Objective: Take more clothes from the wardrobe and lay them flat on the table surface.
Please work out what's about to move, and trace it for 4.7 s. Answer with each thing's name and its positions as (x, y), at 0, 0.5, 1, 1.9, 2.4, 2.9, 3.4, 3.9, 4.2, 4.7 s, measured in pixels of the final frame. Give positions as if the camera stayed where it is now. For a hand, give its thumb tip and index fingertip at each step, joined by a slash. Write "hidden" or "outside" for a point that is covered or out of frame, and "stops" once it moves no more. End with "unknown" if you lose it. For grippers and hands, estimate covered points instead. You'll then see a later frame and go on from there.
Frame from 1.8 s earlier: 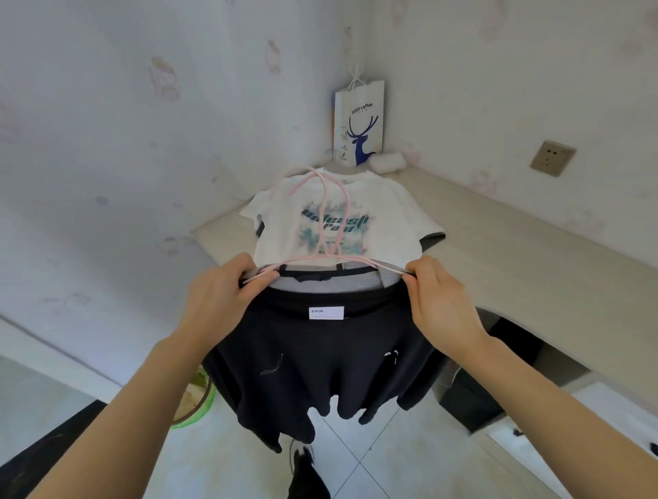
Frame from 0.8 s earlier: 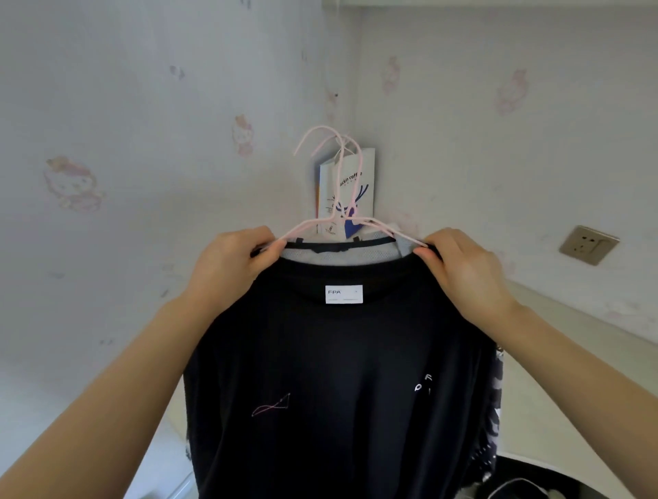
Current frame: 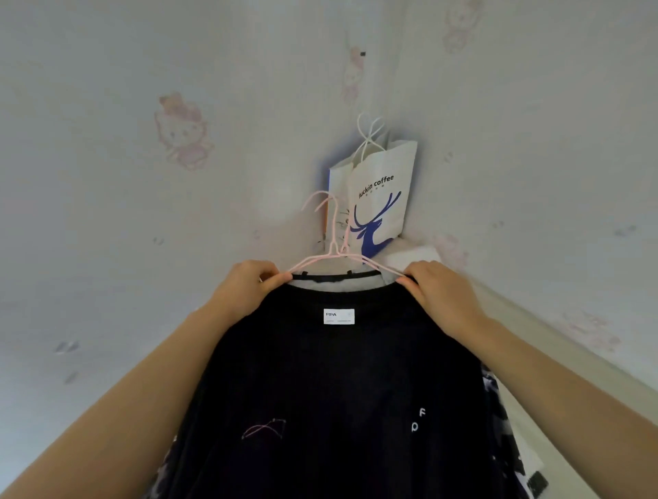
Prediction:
black sweatshirt and patterned top on pink hangers: (337, 412) (332, 428) (332, 414) (331, 414) (334, 426) (321, 466) stops
left hand: (289, 275)/(280, 288) (265, 326)/(261, 328) (259, 295)/(260, 294) (262, 322)/(266, 309) (277, 342)/(273, 321) (279, 493)/(281, 458) outside outside unknown
right hand: (399, 277)/(409, 280) (395, 301)/(398, 313) (406, 292)/(404, 293) (401, 306)/(395, 294) (399, 342)/(392, 311) outside/(399, 468) outside unknown

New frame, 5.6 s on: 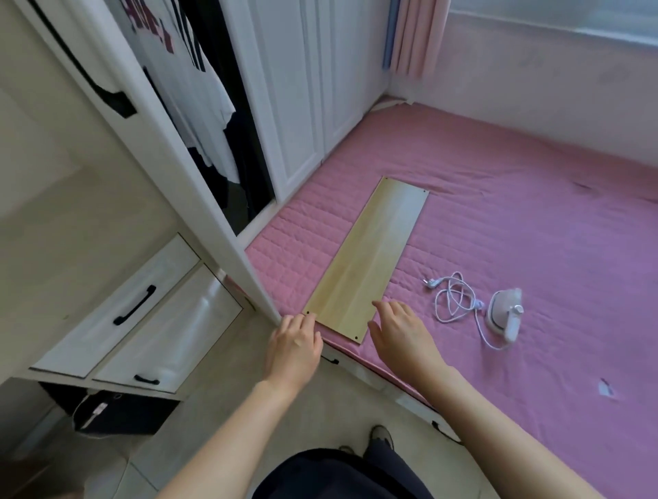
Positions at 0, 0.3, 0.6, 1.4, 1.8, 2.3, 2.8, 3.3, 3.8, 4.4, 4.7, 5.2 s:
white T-shirt with red letters on pink hanger: (185, 82) (185, 82) (185, 82) (185, 82) (185, 82) (185, 82) (172, 86) (171, 98) (159, 92) (157, 84) (187, 101) (229, 139)
black trousers on blue hanger: (242, 154) (242, 154) (242, 154) (242, 154) (242, 154) (242, 154) (199, 82) (199, 78) (189, 80) (185, 69) (212, 93) (262, 132)
left hand: (316, 330)/(314, 316) (323, 276)/(320, 271) (311, 235)/(306, 229) (222, 86)/(217, 84) outside outside outside outside outside outside outside outside
right hand: (372, 322)/(375, 303) (369, 262)/(368, 250) (361, 220)/(357, 213) (277, 90)/(272, 81) (221, 6)/outside outside outside outside outside outside outside outside

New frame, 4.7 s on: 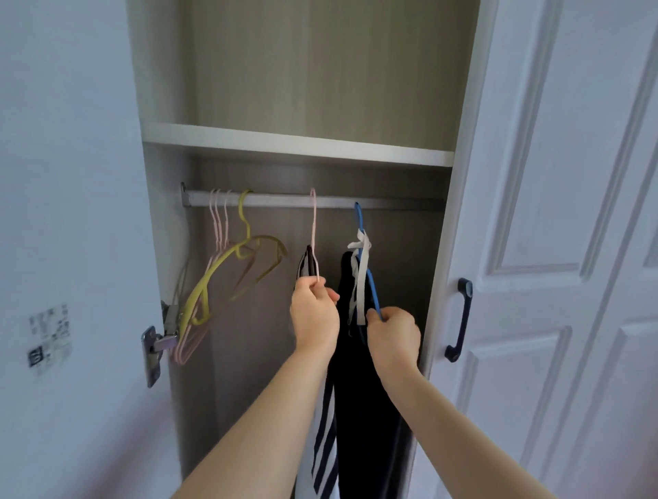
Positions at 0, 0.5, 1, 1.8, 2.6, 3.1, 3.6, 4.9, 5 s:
white T-shirt with red letters on pink hanger: (321, 432) outside hidden hidden hidden hidden hidden hidden hidden
black trousers on blue hanger: (365, 417) outside outside hidden hidden hidden hidden hidden hidden
left hand: (314, 283)/(324, 277) (325, 406)/(337, 391) outside unknown
right hand: (371, 309)/(368, 322) (402, 435)/(394, 464) outside unknown

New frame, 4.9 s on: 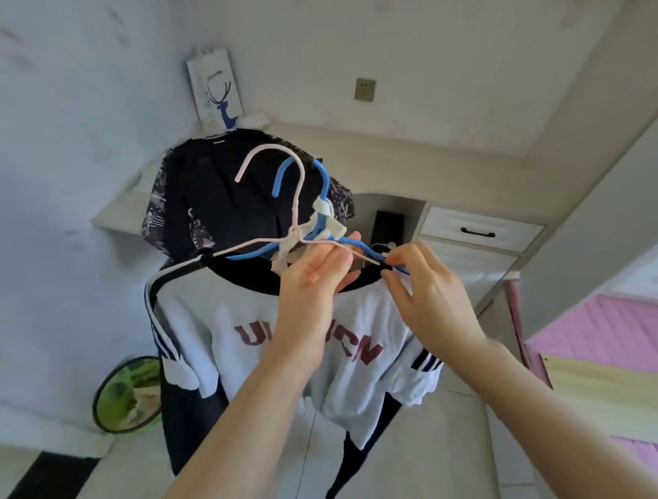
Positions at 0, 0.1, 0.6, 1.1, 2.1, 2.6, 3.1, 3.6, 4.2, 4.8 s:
white T-shirt with red letters on pink hanger: (319, 350) (303, 341) (274, 292) (274, 239) (245, 169) (235, 155) (238, 152) (240, 186) (249, 200) (242, 190)
black trousers on blue hanger: (195, 417) (174, 397) (299, 271) (228, 214) (182, 125) (177, 114) (275, 110) (172, 166) (172, 169) (172, 172)
left hand: (347, 257)/(363, 254) (321, 244)/(335, 239) (255, 197)/(263, 191) (242, 144)/(251, 148) (187, 79)/(179, 88) (177, 68)/(166, 77) (182, 76)/(176, 79) (185, 125)/(182, 131) (188, 147)/(179, 148) (180, 132)/(178, 134)
right hand: (386, 271)/(389, 265) (365, 259)/(368, 255) (314, 199)/(312, 188) (294, 158)/(292, 159) (264, 58)/(264, 66) (244, 46)/(244, 53) (236, 61)/(238, 68) (233, 109)/(238, 114) (248, 135)/(251, 133) (241, 118)/(245, 119)

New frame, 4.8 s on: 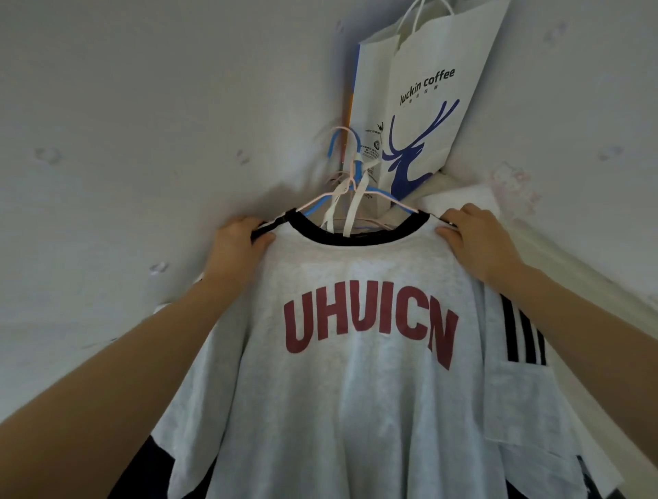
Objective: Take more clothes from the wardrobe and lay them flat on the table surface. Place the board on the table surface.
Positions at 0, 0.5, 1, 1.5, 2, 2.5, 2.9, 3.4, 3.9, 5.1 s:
white T-shirt with red letters on pink hanger: (355, 370) (353, 375) (354, 374) (344, 403) (344, 403) (344, 403) (344, 403) hidden hidden hidden
black trousers on blue hanger: (144, 473) (150, 476) outside outside outside outside outside outside outside hidden
left hand: (270, 232)/(267, 231) (271, 242)/(263, 233) (271, 269)/(266, 242) (258, 415)/(260, 368) outside outside unknown
right hand: (440, 227)/(447, 227) (426, 239)/(431, 237) (439, 272)/(438, 245) (440, 456)/(450, 407) outside outside unknown

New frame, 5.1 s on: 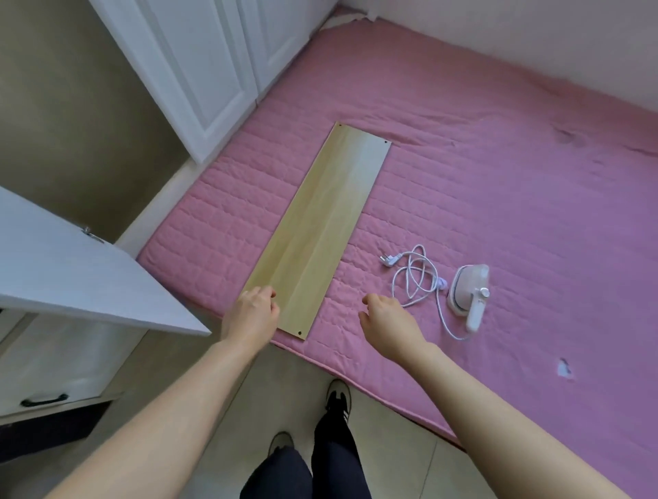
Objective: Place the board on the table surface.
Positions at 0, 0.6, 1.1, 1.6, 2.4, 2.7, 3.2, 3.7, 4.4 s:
long wooden board: (319, 226) (319, 226) (318, 225) (322, 234) (315, 273) (318, 275) (314, 282) (307, 299) (313, 304)
left hand: (271, 297)/(272, 292) (271, 274)/(266, 263) (269, 269)/(255, 259) (285, 279)/(262, 269) (270, 303)/(260, 301) (289, 268)/(279, 267) (284, 281)/(280, 270) (276, 304)/(271, 290) (304, 299)/(303, 290)
right hand: (367, 308)/(370, 307) (345, 271)/(347, 266) (331, 266)/(337, 268) (328, 278)/(346, 275) (343, 310)/(341, 319) (347, 278)/(349, 283) (337, 286)/(354, 283) (345, 312)/(344, 313) (342, 275)/(319, 259)

